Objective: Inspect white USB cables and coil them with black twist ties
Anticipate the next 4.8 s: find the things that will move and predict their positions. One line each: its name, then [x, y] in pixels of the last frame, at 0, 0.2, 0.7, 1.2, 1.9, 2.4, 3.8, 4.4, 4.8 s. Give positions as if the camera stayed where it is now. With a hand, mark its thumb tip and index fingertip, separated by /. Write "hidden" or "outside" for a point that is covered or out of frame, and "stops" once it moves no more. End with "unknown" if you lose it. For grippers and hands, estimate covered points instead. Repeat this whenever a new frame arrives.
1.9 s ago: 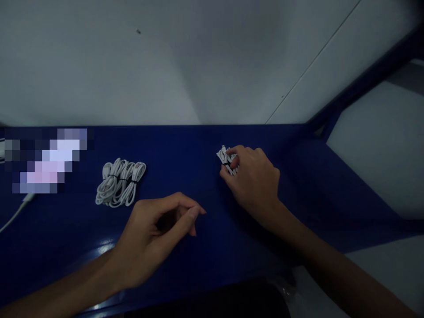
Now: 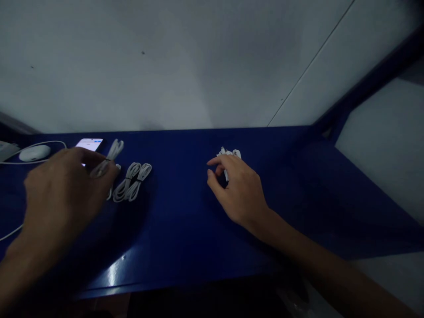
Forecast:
white USB cable: [110, 159] [86, 156] [107, 155] [135, 161] [180, 171] [181, 176] [182, 188] [178, 180] [176, 183]
black twist tie: hidden hidden hidden hidden [183, 176] [187, 183] [186, 189] [188, 187] [184, 186]
left hand: [113, 160]/[100, 164] [95, 159]/[89, 170] [112, 157]/[108, 163] unknown
right hand: [212, 171]/[208, 168] [205, 176]/[200, 173] [132, 198]/[129, 187] [168, 171]/[166, 165] [182, 183]/[183, 172] [184, 188]/[187, 186] [185, 182]/[196, 194] [189, 178]/[191, 186] [186, 184]/[187, 188]

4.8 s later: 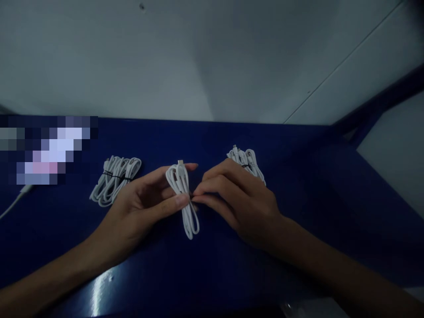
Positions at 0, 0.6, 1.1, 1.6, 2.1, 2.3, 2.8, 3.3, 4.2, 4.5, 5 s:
white USB cable: [184, 200] [183, 212] [180, 191] [185, 217] [181, 194] [179, 194] [176, 200] [177, 192] [183, 205] [182, 197] [180, 191]
black twist tie: [191, 198] [192, 197] [192, 196] [192, 198] [192, 199] [192, 193] [193, 189] [193, 192] hidden hidden [192, 195]
left hand: [191, 198]/[195, 169] [182, 206]/[206, 191] [190, 203]/[191, 174] [182, 211]/[214, 204] [192, 204]/[190, 177] [184, 206]/[198, 186] [182, 203]/[196, 190] [187, 202]/[192, 179] [188, 208]/[206, 190] [189, 208]/[200, 185] [188, 199]/[195, 178]
right hand: [196, 197]/[196, 201] [193, 197]/[201, 213] [203, 191]/[196, 198] [192, 195]/[204, 216] [205, 194]/[195, 201] [202, 192]/[193, 201] [198, 194]/[197, 201] [207, 190]/[197, 197] [190, 206]/[194, 213] [194, 197]/[194, 205] [199, 193]/[196, 196]

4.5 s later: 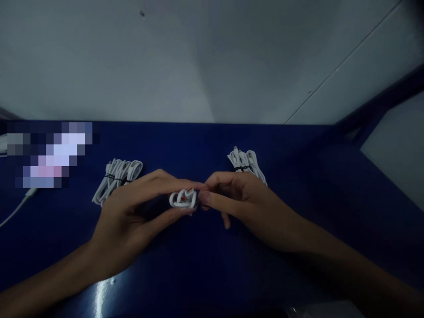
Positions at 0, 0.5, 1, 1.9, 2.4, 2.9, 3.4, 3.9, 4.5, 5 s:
white USB cable: [184, 200] [181, 193] [182, 192] [182, 196] [183, 197] [182, 194] [177, 191] [181, 193] [178, 191] [180, 194]
left hand: [191, 211]/[201, 187] [189, 201]/[196, 181] [191, 203]/[197, 181] [192, 202]/[198, 179] [194, 207]/[203, 182] [192, 203]/[198, 178] [191, 199]/[193, 179] [194, 201]/[195, 180] [191, 200]/[189, 180] [190, 198]/[188, 177]
right hand: [196, 199]/[195, 207] [201, 196]/[197, 198] [204, 188]/[201, 198] [203, 196]/[198, 200] [205, 190]/[198, 198] [208, 187]/[199, 196] [199, 199]/[196, 197] [205, 196]/[195, 205] [202, 192]/[199, 197] [202, 195]/[198, 202]

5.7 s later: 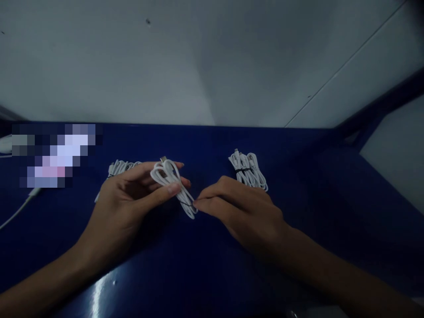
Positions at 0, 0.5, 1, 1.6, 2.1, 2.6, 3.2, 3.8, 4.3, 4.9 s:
white USB cable: [174, 186] [131, 159] [152, 202] [157, 204] [153, 203] [153, 201] [153, 203] [149, 202] [161, 216] [164, 210]
black twist tie: [188, 205] [198, 201] [198, 199] [194, 203] [192, 201] [192, 198] [192, 194] [194, 183] [202, 182] [201, 175]
left hand: [184, 185]/[181, 170] [140, 150]/[140, 138] [189, 197]/[185, 211] [189, 198]/[184, 210] [184, 196]/[180, 207] [182, 191]/[177, 204] [182, 195]/[180, 208] [175, 183]/[180, 186] [162, 181]/[188, 183] [173, 178]/[187, 176]
right hand: [211, 202]/[197, 215] [205, 198]/[200, 205] [199, 196]/[195, 198] [192, 209]/[195, 215] [195, 206]/[195, 211] [199, 205]/[197, 207] [204, 189]/[200, 195] [212, 186]/[209, 193] [214, 180]/[211, 187] [214, 176]/[209, 180]

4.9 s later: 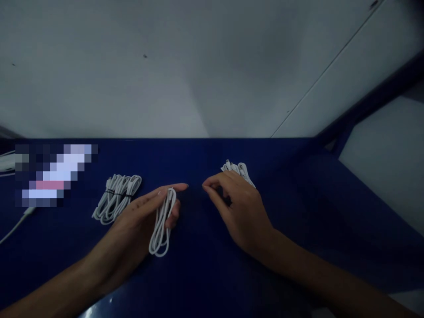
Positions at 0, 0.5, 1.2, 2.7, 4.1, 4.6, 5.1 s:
white USB cable: [163, 222] [172, 215] [188, 217] [183, 224] [184, 217] stops
black twist tie: [197, 186] [195, 198] hidden hidden hidden hidden hidden
left hand: [171, 190]/[184, 188] [175, 194]/[183, 188] [185, 207]/[193, 181] [189, 212]/[186, 181] [178, 198]/[179, 193] [175, 194]/[182, 193] [180, 201]/[187, 199]
right hand: [209, 186]/[204, 191] [204, 195]/[200, 200] [195, 197]/[189, 187] [187, 209]/[186, 201] [188, 203]/[189, 209] [185, 210]/[190, 205] [188, 205]/[187, 207]

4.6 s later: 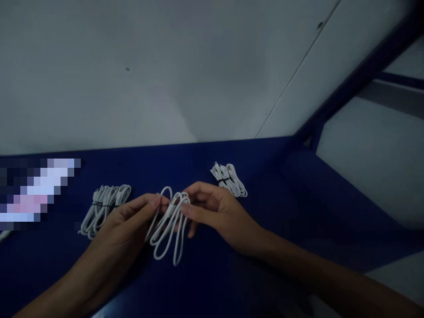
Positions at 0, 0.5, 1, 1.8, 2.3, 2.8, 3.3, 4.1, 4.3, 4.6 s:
white USB cable: [170, 224] [173, 223] [178, 222] [176, 218] [176, 222] [172, 218] [171, 214] [176, 218] [173, 217] [170, 209]
left hand: [165, 199]/[173, 198] [170, 205]/[178, 203] [181, 222]/[181, 210] [166, 194]/[177, 207] [166, 192]/[181, 202] [158, 191]/[175, 203] [162, 197]/[171, 197] [156, 196]/[165, 200] [154, 193]/[165, 198] [148, 194]/[162, 196]
right hand: [174, 213]/[180, 208] [177, 208]/[177, 210] [175, 218]/[177, 210] [188, 193]/[178, 190] [182, 193]/[186, 202] [179, 198]/[179, 208] [181, 207]/[169, 203] [189, 209]/[176, 183] [186, 209]/[179, 183] [179, 203]/[174, 181]

